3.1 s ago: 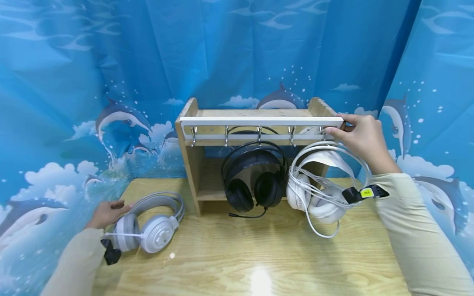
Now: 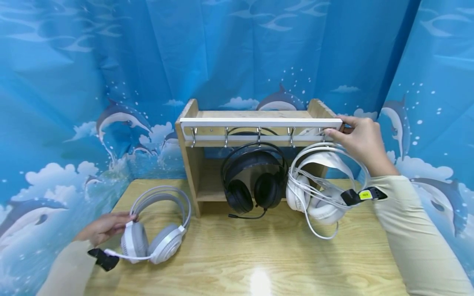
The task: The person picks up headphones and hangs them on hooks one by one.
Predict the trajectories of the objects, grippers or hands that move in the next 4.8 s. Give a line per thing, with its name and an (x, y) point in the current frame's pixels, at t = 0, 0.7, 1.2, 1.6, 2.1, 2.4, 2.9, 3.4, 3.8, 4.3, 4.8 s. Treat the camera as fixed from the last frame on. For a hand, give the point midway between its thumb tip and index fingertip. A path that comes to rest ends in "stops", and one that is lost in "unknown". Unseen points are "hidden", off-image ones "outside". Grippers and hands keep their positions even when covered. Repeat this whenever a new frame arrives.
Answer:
white and gray headset with microphone: (156, 226) (158, 221) (158, 219) (158, 218) (154, 215) (160, 212) (173, 199) (179, 195) (181, 191) (183, 187) (183, 185)

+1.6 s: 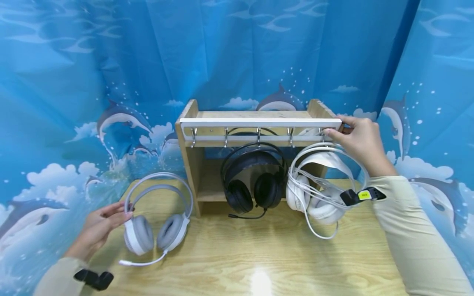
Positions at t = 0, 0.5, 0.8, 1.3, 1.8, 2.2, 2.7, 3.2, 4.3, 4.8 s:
white and gray headset with microphone: (158, 218) (154, 215) (160, 212) (173, 199) (178, 195) (181, 191) (183, 187) (183, 186) (188, 183) (188, 183)
left hand: (128, 207) (122, 205) (127, 201) (138, 194) (144, 188) (148, 185) (150, 181) (151, 180) (159, 180) (157, 179)

